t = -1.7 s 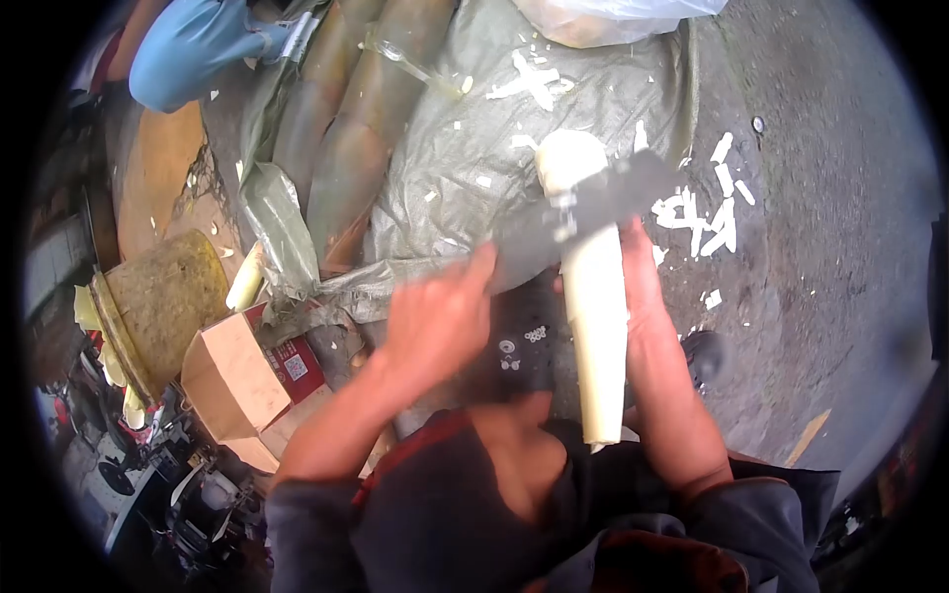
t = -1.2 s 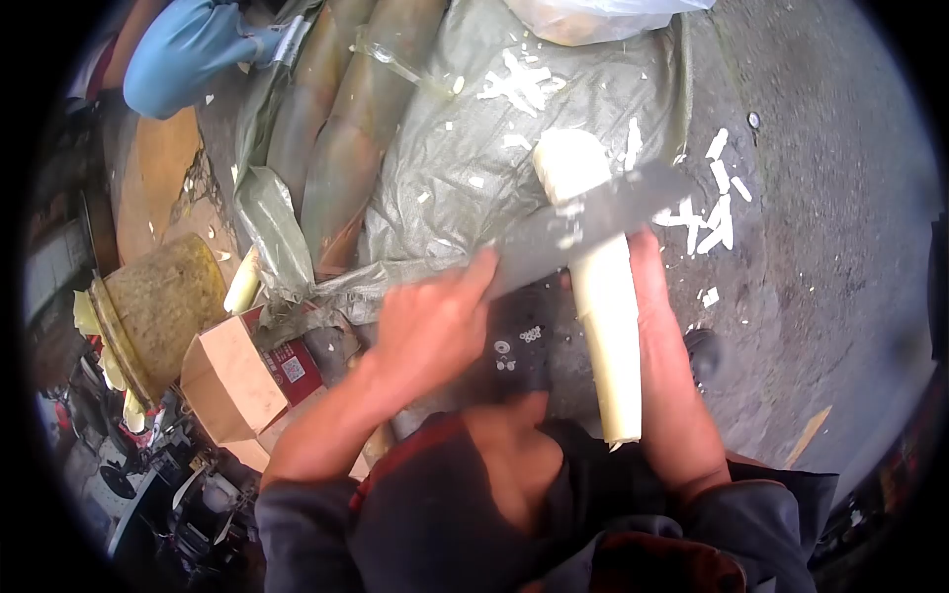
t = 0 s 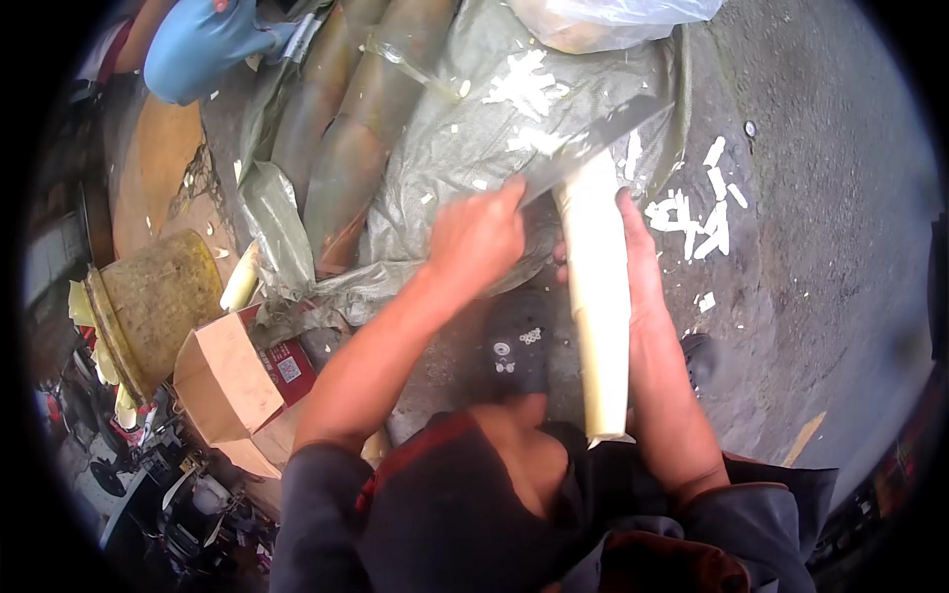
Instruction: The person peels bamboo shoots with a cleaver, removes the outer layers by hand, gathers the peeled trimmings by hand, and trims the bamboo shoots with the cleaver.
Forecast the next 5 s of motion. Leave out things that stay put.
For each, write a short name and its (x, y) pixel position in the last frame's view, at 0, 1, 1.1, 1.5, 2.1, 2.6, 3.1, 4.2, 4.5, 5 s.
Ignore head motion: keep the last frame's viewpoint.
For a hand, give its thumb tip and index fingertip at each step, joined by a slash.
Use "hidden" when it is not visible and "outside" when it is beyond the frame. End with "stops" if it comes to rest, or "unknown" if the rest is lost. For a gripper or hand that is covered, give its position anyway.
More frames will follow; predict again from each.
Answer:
steel cleaver: (578, 154) (572, 242) (571, 196) (591, 204) (606, 253) (589, 215) (587, 225) (573, 238) (543, 156) (522, 144)
peeled white bamboo shoot: (596, 282) (584, 283) (580, 280) (590, 277) (590, 286) (584, 279) (567, 282) (556, 286) stops
left hand: (507, 212)/(518, 179) (463, 306)/(481, 265) (478, 254)/(493, 218) (485, 268)/(503, 227) (481, 295)/(499, 257) (472, 262)/(489, 227) (470, 269)/(492, 229) (455, 284)/(476, 246) (452, 208)/(464, 183) (448, 207)/(458, 176)
right hand: (625, 190)/(568, 208) (611, 188)/(561, 200) (600, 191)/(549, 208) (619, 190)/(564, 204) (612, 194)/(564, 208) (615, 185)/(562, 196) (599, 188)/(544, 200) (576, 198)/(528, 207) (579, 187)/(525, 208) (575, 196)/(524, 213)

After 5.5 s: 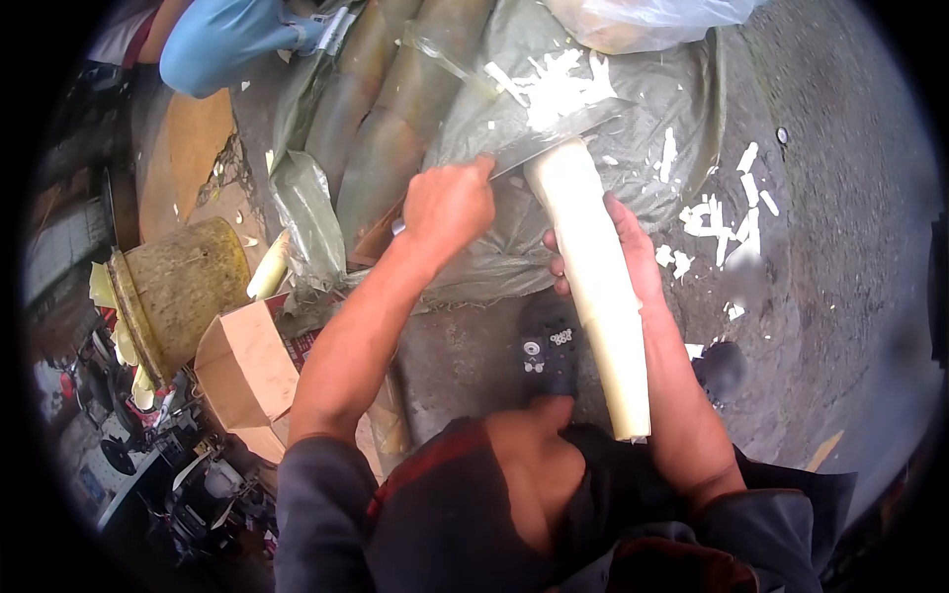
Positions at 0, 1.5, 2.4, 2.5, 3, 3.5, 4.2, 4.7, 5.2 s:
steel cleaver: (549, 139) (604, 253) (620, 250) (595, 202) (574, 212) (598, 215) (614, 228) (610, 239) (588, 247)
peeled white bamboo shoot: (599, 282) (602, 288) (594, 292) (587, 288) (593, 279) (593, 282) (600, 283) (588, 286) (581, 292)
left hand: (477, 188)/(489, 169) (471, 303)/(495, 258) (489, 278)/(514, 240) (479, 245)/(499, 209) (464, 270)/(486, 223) (491, 271)/(514, 228) (501, 271)/(523, 233) (485, 268)/(512, 232) (473, 286)/(497, 255)
right hand: (611, 195)/(562, 211) (621, 206)/(575, 212) (615, 204)/(570, 214) (610, 210)/(564, 220) (612, 207)/(564, 206) (620, 207)/(568, 211) (625, 207)/(578, 218) (610, 209)/(560, 223) (623, 213)/(559, 228)

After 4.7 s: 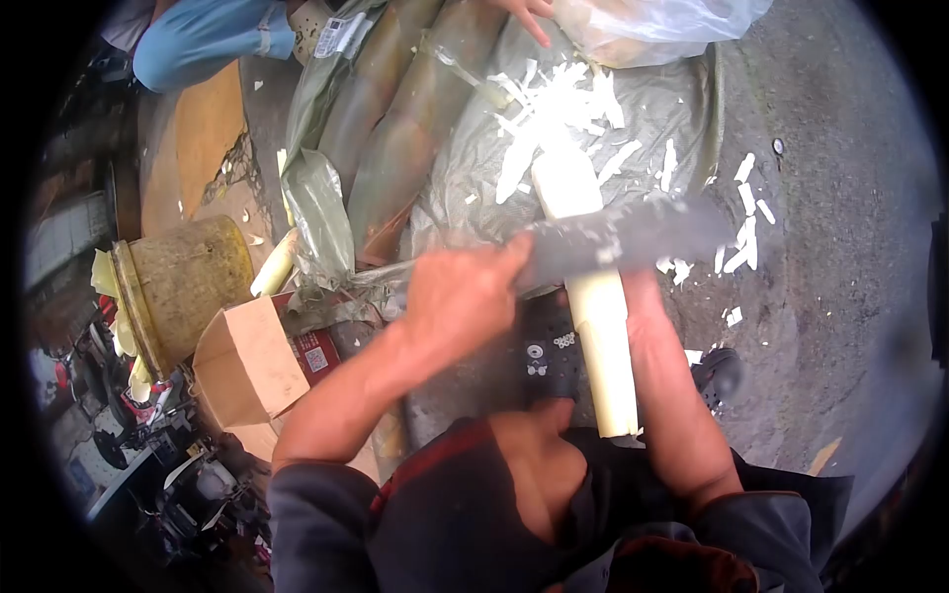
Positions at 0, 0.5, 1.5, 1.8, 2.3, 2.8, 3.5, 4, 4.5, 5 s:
steel cleaver: (615, 239) (595, 246) (614, 250) (572, 165) (590, 205) (607, 186) (628, 281) (572, 163) (626, 270) (575, 174)
peeled white bamboo shoot: (593, 286) (586, 290) (593, 291) (594, 287) (596, 284) (616, 284) (607, 289) (607, 291) (605, 303) (601, 303)
left hand: (496, 265)/(523, 231) (484, 282)/(507, 252) (504, 270)/(524, 242) (492, 207)/(506, 184) (494, 249)/(511, 219) (520, 231)/(533, 201) (506, 316)/(529, 277) (506, 211)/(513, 194) (509, 300)/(530, 266) (507, 213)/(516, 195)
right hand: (614, 213)/(567, 226) (626, 216)/(567, 229) (623, 221)/(572, 229) (613, 214)/(561, 225) (623, 210)/(570, 223) (633, 211)/(584, 216) (639, 215)/(588, 230) (632, 220)/(584, 222) (639, 220)/(586, 231) (630, 219)/(578, 233)

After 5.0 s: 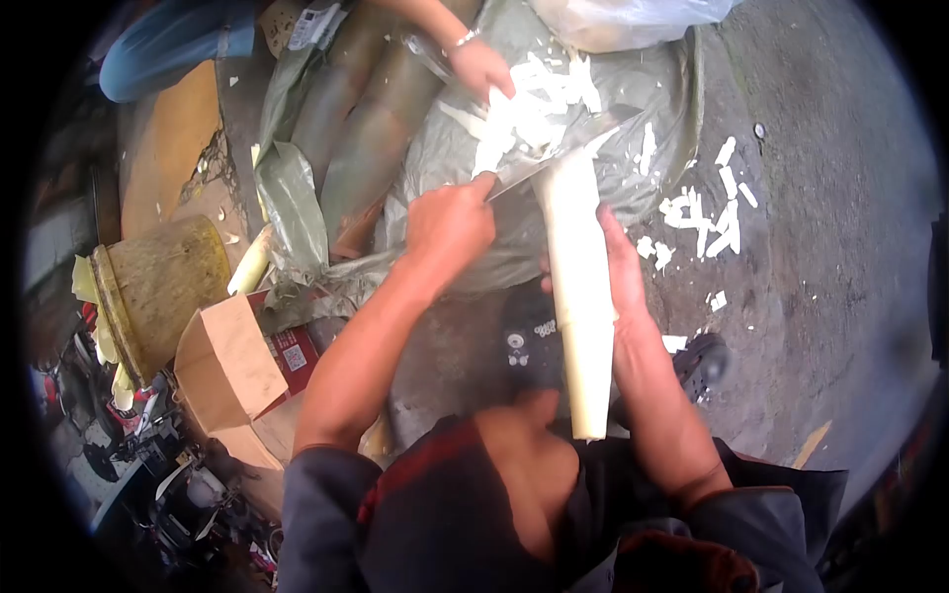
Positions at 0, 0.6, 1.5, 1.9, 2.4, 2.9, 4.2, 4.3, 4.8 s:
steel cleaver: (552, 157) (591, 159) (571, 168) (607, 229) (597, 215) (574, 152) (559, 147) (571, 180) (602, 170)
peeled white bamboo shoot: (581, 288) (582, 287) (574, 287) (573, 287) (573, 285) (590, 285) (583, 279) (588, 279) (596, 273)
left hand: (482, 198)/(491, 180) (504, 203)/(516, 179) (482, 198)/(497, 176) (493, 251)/(510, 222) (484, 262)/(507, 225) (490, 204)/(504, 179) (480, 196)/(490, 178) (481, 233)/(493, 204) (508, 204)/(525, 172)
right hand: (609, 201)/(556, 216) (605, 202)/(554, 217) (599, 198)/(547, 215) (612, 202)/(561, 214) (604, 199)/(552, 215) (612, 195)/(560, 212) (611, 190)/(557, 208) (616, 190)/(563, 207) (621, 184)/(571, 199)

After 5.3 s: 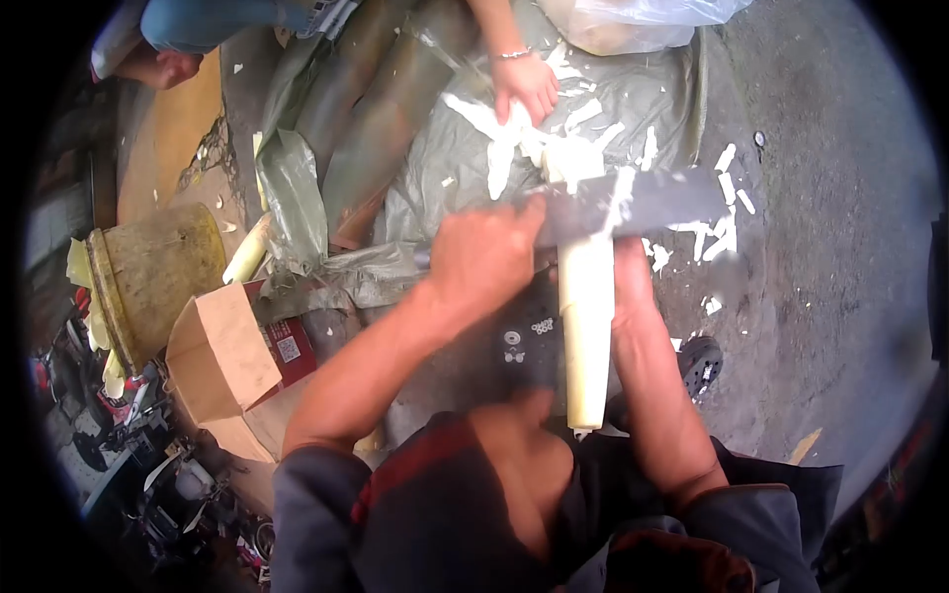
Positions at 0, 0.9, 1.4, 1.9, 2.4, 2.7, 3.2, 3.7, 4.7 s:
steel cleaver: (615, 206) (618, 265) (618, 233) (613, 255) (613, 222) (578, 146) (575, 142) (579, 146) (591, 166)
left hand: (516, 233)/(536, 203) (498, 288)/(519, 256) (509, 255)/(529, 225) (495, 278)/(508, 258) (503, 249)/(521, 220) (493, 188)/(506, 166) (497, 187)/(507, 172) (493, 185)/(505, 162) (498, 211)/(512, 189)
right hand: (620, 208)/(567, 215) (618, 198)/(570, 205) (629, 194)/(576, 201) (621, 198)/(569, 213) (633, 200)/(588, 198) (621, 198)/(573, 211) (616, 198)/(564, 217) (614, 196)/(564, 212) (606, 211)/(560, 225)

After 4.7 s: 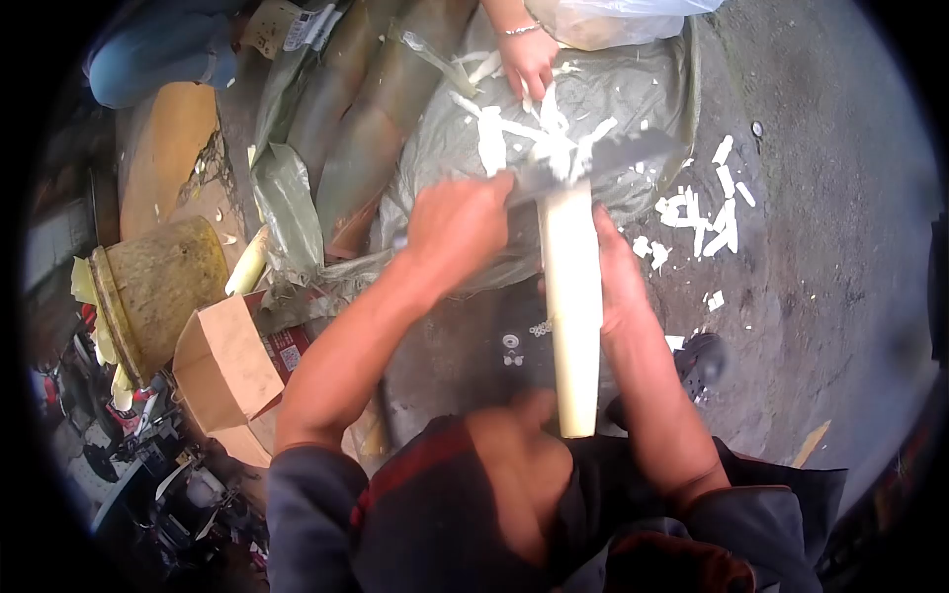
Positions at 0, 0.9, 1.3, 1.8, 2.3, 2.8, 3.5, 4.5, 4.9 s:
steel cleaver: (581, 166) (576, 171) (594, 190) (592, 221) (591, 221) (574, 191) (603, 223) (597, 234) (584, 160)
left hand: (488, 216)/(501, 193) (486, 203)/(497, 183) (503, 214)/(512, 197) (482, 264)/(498, 232) (484, 262)/(505, 232) (478, 242)/(491, 216) (496, 260)/(516, 227) (490, 265)/(509, 233) (488, 220)/(508, 186)
right hand: (599, 211)/(552, 227) (585, 206)/(549, 216) (592, 204)/(555, 211) (604, 197)/(552, 216) (604, 195)/(554, 212) (615, 190)/(553, 211) (606, 200)/(554, 215) (623, 196)/(570, 203) (601, 196)/(557, 209)

